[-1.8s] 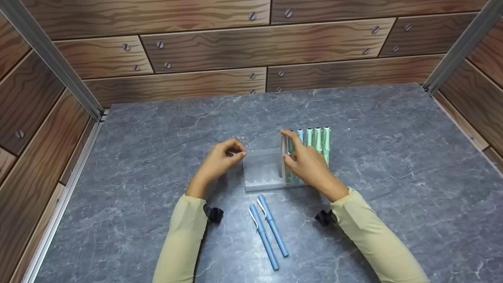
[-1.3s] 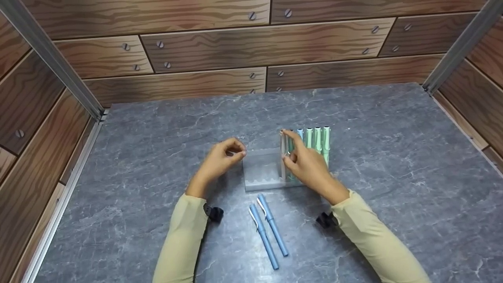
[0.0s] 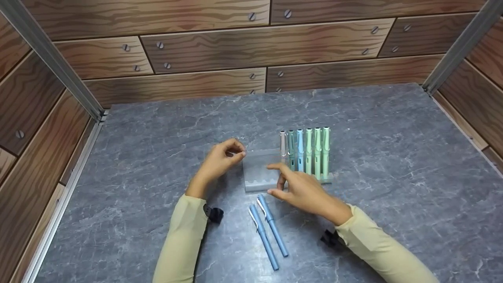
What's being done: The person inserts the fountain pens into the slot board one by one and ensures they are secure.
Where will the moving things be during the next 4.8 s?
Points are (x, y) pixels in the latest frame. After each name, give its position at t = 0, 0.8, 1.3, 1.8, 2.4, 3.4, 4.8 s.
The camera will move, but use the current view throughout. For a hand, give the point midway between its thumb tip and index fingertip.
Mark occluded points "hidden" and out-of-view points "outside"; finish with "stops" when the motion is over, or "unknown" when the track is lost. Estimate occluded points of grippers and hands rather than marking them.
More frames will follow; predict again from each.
blue fountain pen: (273, 226) (273, 226) (273, 226) (273, 226) (273, 226) (278, 222) (280, 218)
right hand: (274, 182) (269, 198) (268, 207) (267, 210) (266, 211) (268, 207) (272, 201)

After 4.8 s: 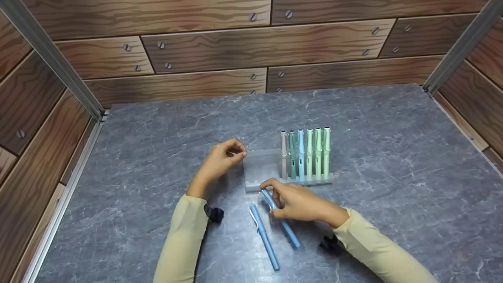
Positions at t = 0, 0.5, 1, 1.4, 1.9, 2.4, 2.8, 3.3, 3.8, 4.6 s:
blue fountain pen: (281, 219) (283, 213) (284, 206) (284, 199) (282, 190) (283, 184) (282, 178) (283, 170) (281, 164) (281, 157)
right hand: (273, 201) (276, 196) (279, 188) (281, 182) (282, 172) (284, 167) (286, 163) (288, 156) (288, 152) (288, 147)

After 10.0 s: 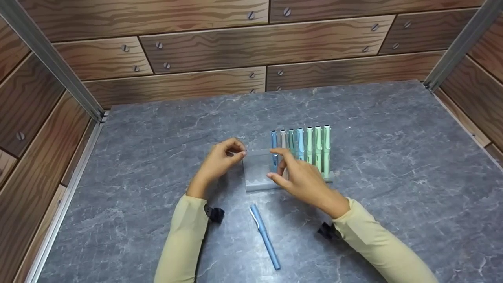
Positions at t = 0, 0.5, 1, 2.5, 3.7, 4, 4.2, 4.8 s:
blue fountain pen: (265, 237) (265, 237) (265, 237) (266, 238) (271, 232) (272, 227) (272, 223) (276, 211)
right hand: (276, 166) (268, 184) (263, 200) (256, 223) (260, 218) (261, 213) (263, 207) (267, 194)

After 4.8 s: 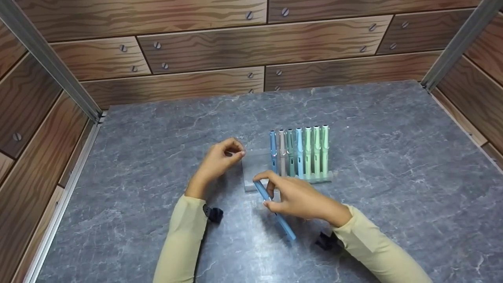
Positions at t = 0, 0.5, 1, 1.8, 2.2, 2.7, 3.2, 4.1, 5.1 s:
blue fountain pen: (275, 211) (275, 207) (274, 200) (274, 178) (276, 169) (274, 164) (273, 162) (273, 157) (270, 154)
right hand: (266, 194) (267, 189) (268, 183) (274, 163) (277, 154) (277, 150) (276, 149) (277, 145) (278, 144)

